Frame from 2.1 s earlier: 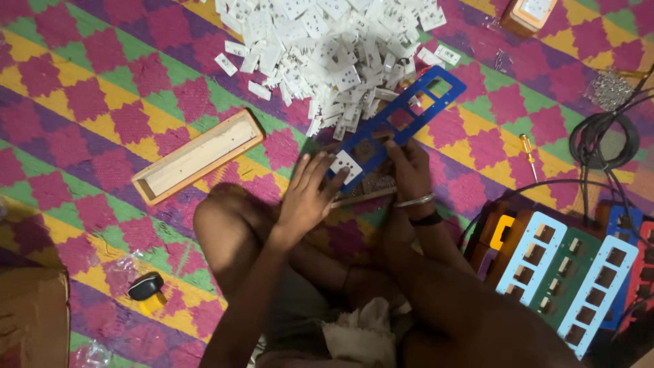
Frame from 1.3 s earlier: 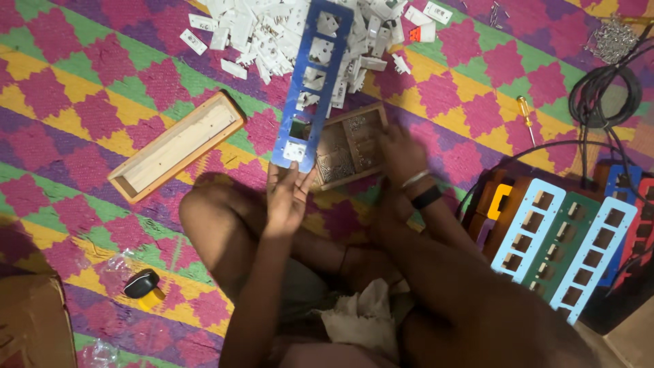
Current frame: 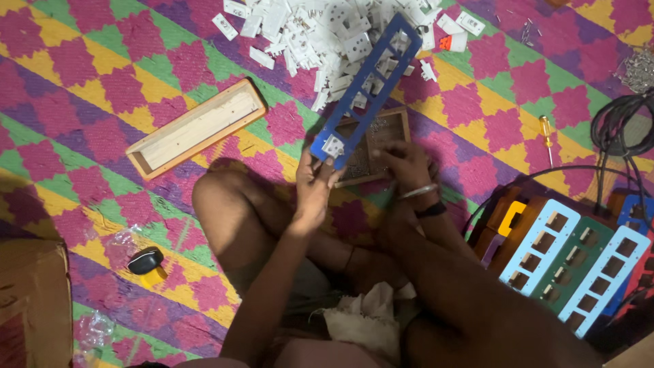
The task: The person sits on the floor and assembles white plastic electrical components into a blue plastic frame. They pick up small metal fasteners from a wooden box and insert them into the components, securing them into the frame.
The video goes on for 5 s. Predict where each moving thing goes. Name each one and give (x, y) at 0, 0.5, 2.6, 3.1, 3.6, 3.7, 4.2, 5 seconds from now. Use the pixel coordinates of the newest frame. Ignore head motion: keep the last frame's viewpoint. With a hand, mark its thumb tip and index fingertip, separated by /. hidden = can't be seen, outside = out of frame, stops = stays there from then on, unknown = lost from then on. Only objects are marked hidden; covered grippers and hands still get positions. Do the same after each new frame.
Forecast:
blue plastic switchboard frame: (366, 90) (387, 74) hidden hidden (382, 50) (374, 66) (387, 42) (417, 33)
left hand: (331, 159)/(326, 143) (351, 150)/(343, 131) unknown
right hand: (377, 154)/(377, 151) (370, 143)/(368, 147) (445, 153)/(458, 144) (467, 131)/(482, 126) (391, 140)/(395, 135) (385, 142)/(389, 138) (397, 125)/(405, 120) (387, 91)/(387, 76)

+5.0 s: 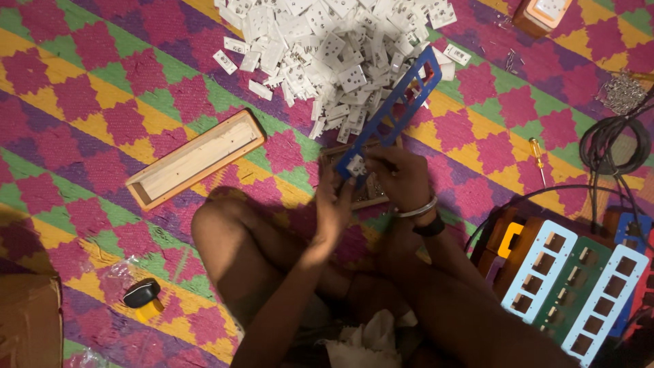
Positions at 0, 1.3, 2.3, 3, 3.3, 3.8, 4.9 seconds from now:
blue plastic switchboard frame: (391, 114) (394, 118) (399, 127) (403, 124) (409, 128) (410, 132) (297, 115)
left hand: (352, 181)/(330, 156) (358, 184)/(355, 160) (358, 185)/(354, 162) (359, 183)/(359, 158) (362, 184)/(362, 161) (362, 186)/(362, 164) (299, 190)/(265, 161)
right hand: (369, 162)/(369, 151) (361, 169)/(363, 160) (369, 166)/(375, 162) (372, 171)/(377, 166) (379, 164)/(383, 161) (378, 169)/(386, 165) (382, 111)/(390, 99)

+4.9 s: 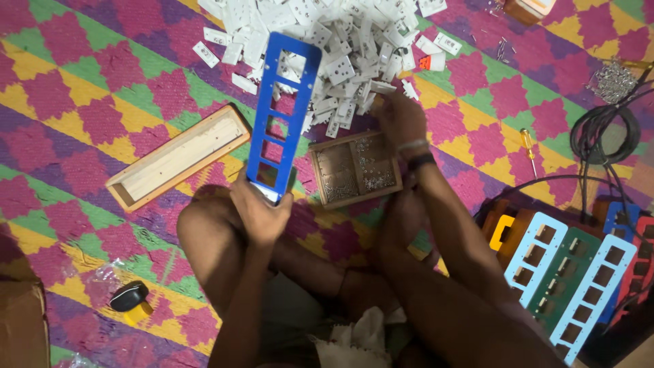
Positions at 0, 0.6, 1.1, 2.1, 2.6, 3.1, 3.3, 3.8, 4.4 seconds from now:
blue plastic switchboard frame: (283, 114) (322, 126) (372, 120) (328, 131) (339, 135) (386, 136) (387, 139) (339, 113) (346, 126)
white plastic switch: (384, 88) (384, 126) (372, 156) (291, 176) (302, 175) (340, 171) (342, 173) (301, 158) (309, 167)
white plastic switch: (410, 89) (410, 89) (410, 89) (410, 89) (411, 121) (350, 163) (351, 165) (309, 150) (316, 158)
left hand: (287, 192)/(251, 164) (304, 192)/(267, 157) (341, 182)/(308, 139) (306, 195)/(273, 157) (315, 195)/(286, 155) (346, 192)/(324, 146) (349, 191)/(327, 149) (317, 178)/(284, 140) (322, 189)/(291, 150)
right hand: (371, 108)/(379, 95) (392, 129)/(397, 113) (377, 156)/(373, 139) (416, 79)/(419, 73) (408, 129)/(410, 118) (358, 175)/(358, 165) (360, 172)/(363, 160) (343, 191)/(344, 182) (343, 189)/(344, 185)

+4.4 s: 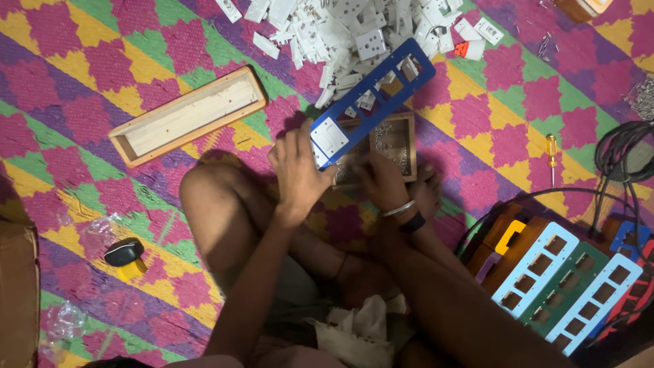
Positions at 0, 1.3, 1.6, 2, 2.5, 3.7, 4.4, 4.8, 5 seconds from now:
blue plastic switchboard frame: (370, 102) (367, 107) (375, 114) (382, 118) (385, 124) (387, 121) (350, 109) (364, 112) (373, 113)
white plastic switch: (325, 141) (324, 145) (333, 149) (339, 152) (343, 158) (346, 154) (311, 151) (326, 151) (335, 151)
white plastic switch: (334, 133) (333, 137) (341, 141) (347, 144) (352, 150) (355, 147) (318, 142) (333, 143) (343, 143)
left hand: (334, 167)/(308, 121) (334, 168)/(307, 125) (338, 170)/(315, 127) (338, 176)/(322, 129) (347, 177)/(327, 138) (352, 177)/(328, 133) (324, 172)/(291, 132) (334, 173)/(305, 132) (340, 173)/(315, 131)
right hand: (356, 170)/(357, 165) (356, 166)/(359, 159) (358, 163)/(360, 157) (358, 160)/(361, 158) (363, 163)/(367, 151) (368, 160)/(369, 155) (347, 184)/(346, 167) (357, 171)/(359, 165) (356, 170)/(351, 163)

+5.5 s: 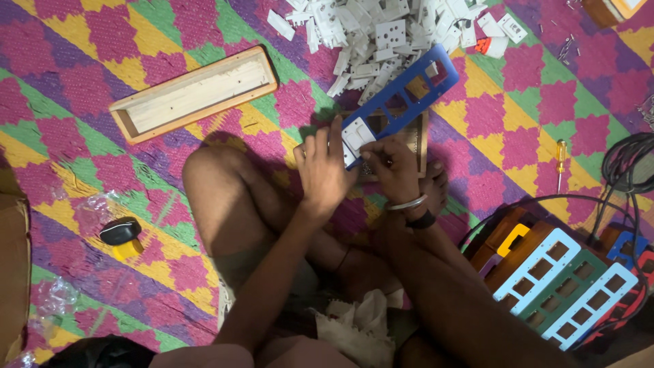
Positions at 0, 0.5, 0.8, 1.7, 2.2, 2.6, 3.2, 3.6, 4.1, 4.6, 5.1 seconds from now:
blue plastic switchboard frame: (396, 106) (398, 104) (395, 109) (364, 84) (367, 103) (399, 130) (405, 143) (379, 107) (364, 103) (394, 125) (414, 135)
white plastic switch: (354, 139) (356, 143) (353, 147) (320, 132) (325, 143) (353, 160) (363, 169) (335, 146) (322, 143) (350, 155) (368, 166)
white plastic switch: (363, 131) (365, 135) (363, 139) (327, 123) (333, 135) (362, 154) (372, 163) (343, 138) (330, 135) (359, 149) (376, 162)
left hand: (356, 168)/(337, 117) (358, 161)/(338, 122) (359, 167)/(336, 127) (333, 155)/(300, 112) (334, 165)/(306, 122) (354, 184)/(339, 135) (359, 186)/(352, 143) (342, 171)/(316, 128) (333, 166)/(303, 122) (348, 176)/(334, 131) (373, 189)/(358, 139)
right hand: (365, 155)/(365, 150) (366, 153)/(376, 145) (367, 156)/(374, 152) (357, 169)/(356, 153) (366, 162)/(365, 152) (379, 152)/(375, 145) (374, 154)/(378, 150) (378, 156)/(385, 153) (366, 167)/(365, 160) (376, 162)/(378, 155) (370, 157)/(370, 149)

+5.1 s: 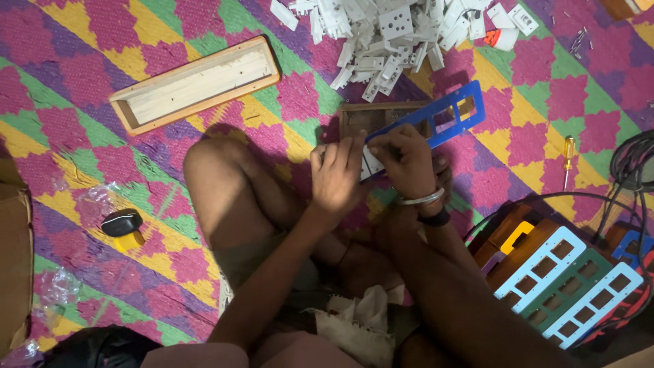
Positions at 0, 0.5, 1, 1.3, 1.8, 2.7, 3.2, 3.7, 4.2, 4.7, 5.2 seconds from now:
blue plastic switchboard frame: (419, 129) (413, 131) (426, 128) (407, 116) (362, 93) (387, 96) (389, 96) (387, 99) (392, 98) (393, 99) (385, 89)
white plastic switch: (371, 159) (370, 157) (376, 157) (367, 147) (337, 140) (357, 144) (361, 144) (361, 147) (365, 147) (368, 146) (363, 134)
white plastic switch: (379, 155) (380, 151) (386, 151) (377, 139) (342, 128) (363, 134) (367, 133) (367, 135) (372, 137) (373, 135) (369, 122)
left hand: (376, 183)/(361, 132) (368, 182)/(355, 132) (376, 197)/(390, 158) (349, 150)/(362, 141) (304, 138)/(330, 138) (326, 145)/(348, 141) (329, 145)/(352, 139) (330, 146)/(352, 141) (339, 149)/(359, 145) (337, 145)/(362, 144) (330, 134)/(356, 134)
right hand: (374, 150)/(373, 142) (393, 144)/(400, 144) (426, 135)/(429, 124) (435, 124)/(428, 119) (396, 148)/(392, 140) (381, 140)/(377, 140) (384, 140)/(381, 140) (383, 142)/(380, 143) (384, 139)/(390, 142) (388, 138)/(391, 144) (413, 144)/(413, 118)

